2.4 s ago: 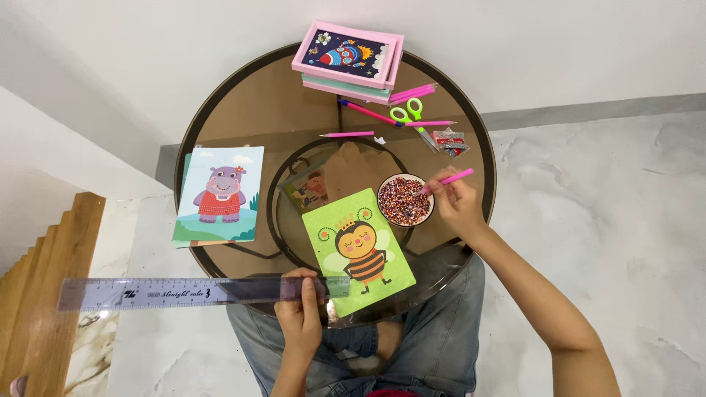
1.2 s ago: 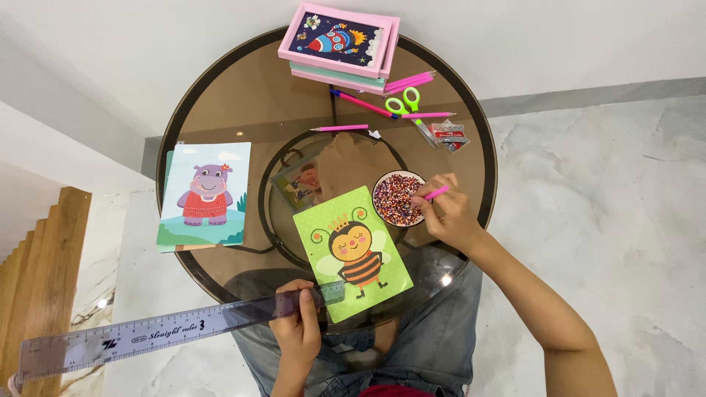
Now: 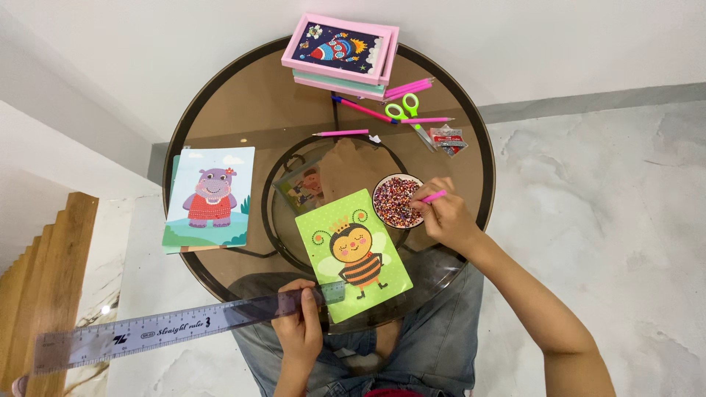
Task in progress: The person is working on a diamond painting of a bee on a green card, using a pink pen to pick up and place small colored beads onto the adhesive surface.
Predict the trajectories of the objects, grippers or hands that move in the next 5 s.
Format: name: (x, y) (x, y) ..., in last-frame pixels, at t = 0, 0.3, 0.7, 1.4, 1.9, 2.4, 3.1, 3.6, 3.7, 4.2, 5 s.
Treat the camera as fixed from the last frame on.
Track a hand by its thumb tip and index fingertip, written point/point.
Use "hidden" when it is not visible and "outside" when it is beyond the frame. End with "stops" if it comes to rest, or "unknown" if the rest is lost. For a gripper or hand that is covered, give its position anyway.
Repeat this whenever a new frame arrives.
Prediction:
clear plastic ruler: (193, 323) (191, 329) (198, 315) (256, 227) (266, 221) (267, 217) (270, 215) stops
pink diamond painting pen: (431, 198) (446, 189) (462, 194) (391, 242) (387, 244) (385, 245) (388, 248) (383, 250) stops
left hand: (306, 294)/(311, 287) (304, 294)/(310, 287) (303, 293)/(312, 288) (347, 259)/(346, 265) (351, 256)/(353, 254) (352, 256)/(352, 253) (355, 255)/(352, 266) stops
right hand: (414, 201)/(415, 207) (430, 193)/(420, 196) (446, 191)/(435, 195) (369, 249)/(369, 251) (368, 249)/(369, 253) (366, 252)/(369, 255) stops

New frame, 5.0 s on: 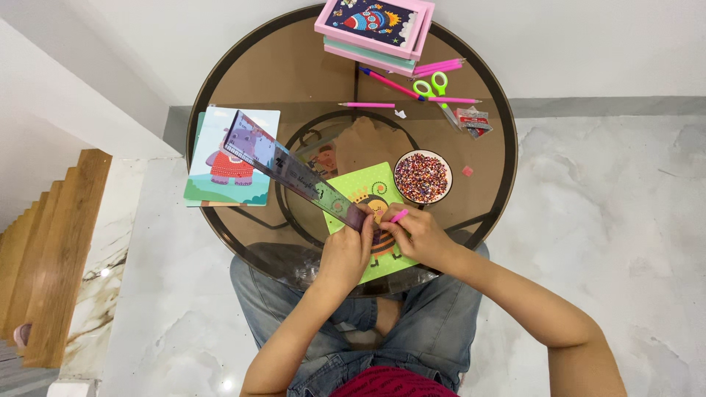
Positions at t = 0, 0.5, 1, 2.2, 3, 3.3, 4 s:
clear plastic ruler: (297, 175) (293, 177) (291, 178) (216, 273) (214, 284) stops
pink diamond painting pen: (397, 217) (402, 211) (392, 215) (471, 165) (455, 174) stops
left hand: (374, 221)/(363, 237) (371, 222)/(364, 234) (369, 221)/(364, 232) (327, 253)/(332, 248) stops
right hand: (380, 222)/(382, 226) (385, 217)/(386, 222) (376, 220)/(380, 225) (452, 164)/(446, 173) (437, 174)/(438, 179) stops

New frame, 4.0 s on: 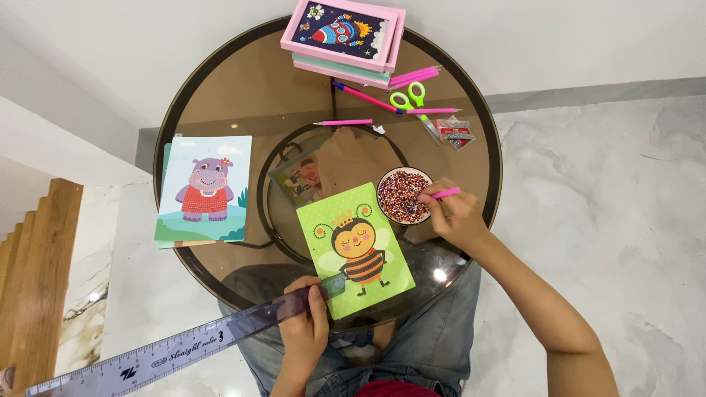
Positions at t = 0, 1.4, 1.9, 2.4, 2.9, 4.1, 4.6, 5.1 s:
clear plastic ruler: (193, 343) (196, 308) (263, 224) (264, 218) (268, 210) (266, 216) stops
pink diamond painting pen: (441, 194) (468, 211) (397, 244) (391, 245) (389, 246) (382, 246) stops
left hand: (315, 291)/(318, 284) (316, 288)/(322, 280) (353, 258)/(351, 271) (351, 254)/(349, 268) (351, 254)/(349, 262) stops
right hand: (424, 196)/(424, 200) (458, 207)/(443, 219) (374, 247)/(372, 254) (368, 252)/(372, 255) stops

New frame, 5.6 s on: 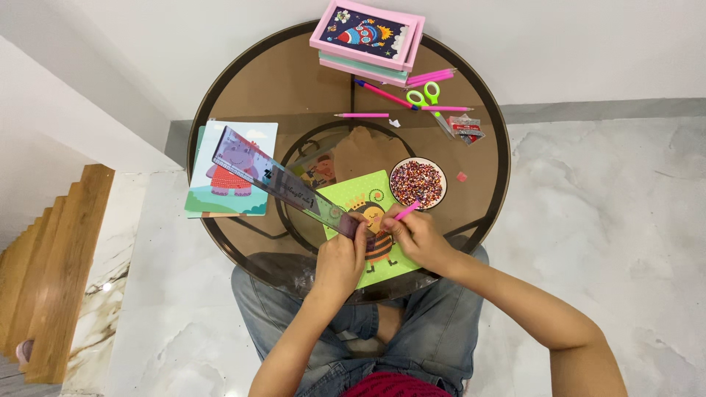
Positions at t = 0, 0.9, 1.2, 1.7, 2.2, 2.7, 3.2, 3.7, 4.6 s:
clear plastic ruler: (289, 189) (199, 260) (190, 277) (196, 287) stops
pink diamond painting pen: (403, 214) (475, 166) (463, 171) (457, 171) (456, 174) (453, 177) stops
left hand: (366, 229)/(360, 238) (304, 250)/(312, 244) (302, 255)/(309, 251) stops
right hand: (385, 220)/(382, 228) (458, 164)/(452, 170) (447, 170)/(442, 177) (439, 169)/(436, 175) (437, 173)/(434, 176) (434, 178)/(433, 183) stops

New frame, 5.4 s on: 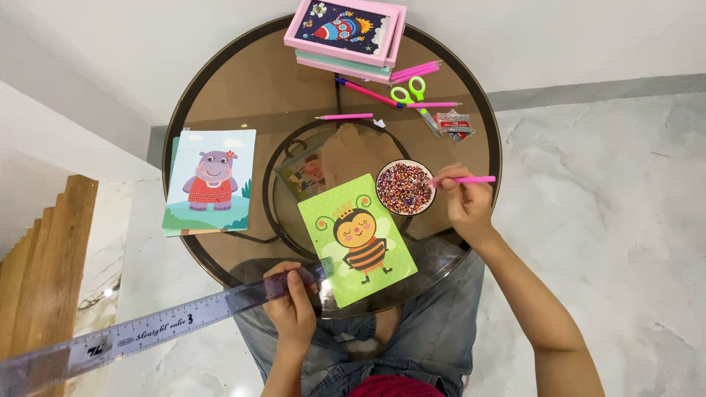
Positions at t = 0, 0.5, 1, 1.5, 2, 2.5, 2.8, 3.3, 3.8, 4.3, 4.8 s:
clear plastic ruler: (171, 324) (202, 257) (267, 195) (264, 197) (268, 195) (273, 196) stops
pink diamond painting pen: (462, 180) (422, 220) (387, 229) (384, 230) (379, 236) (386, 232) (383, 237) (384, 233) (383, 234) (382, 239) (380, 241)
left hand: (291, 275)/(298, 268) (324, 257)/(326, 252) (350, 239)/(349, 238) (348, 240)/(346, 234) (350, 238)/(350, 236) (354, 241)/(351, 251) stops
right hand: (445, 179)/(434, 181) (399, 225)/(396, 226) (367, 237)/(370, 241) (367, 237)/(368, 240) (365, 242)/(368, 244) stops

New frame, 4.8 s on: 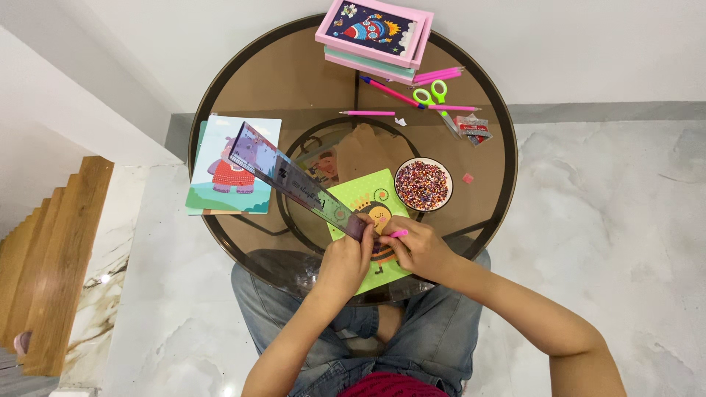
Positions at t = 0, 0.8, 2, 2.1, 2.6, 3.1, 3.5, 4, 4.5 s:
clear plastic ruler: (300, 184) (250, 216) (217, 233) stops
pink diamond painting pen: (397, 234) (422, 208) (467, 174) (467, 175) (467, 174) (467, 175) (467, 174) (467, 174) (463, 178)
left hand: (374, 230)/(366, 244) (334, 238)/(345, 236) (315, 248)/(325, 247) stops
right hand: (382, 235)/(384, 239) (403, 213)/(398, 223) (449, 174)/(443, 179) (447, 175)/(443, 179) (448, 174)/(443, 179) (448, 174)/(444, 179) (448, 174)/(443, 179) (447, 174)/(444, 179) (442, 179)/(443, 182)

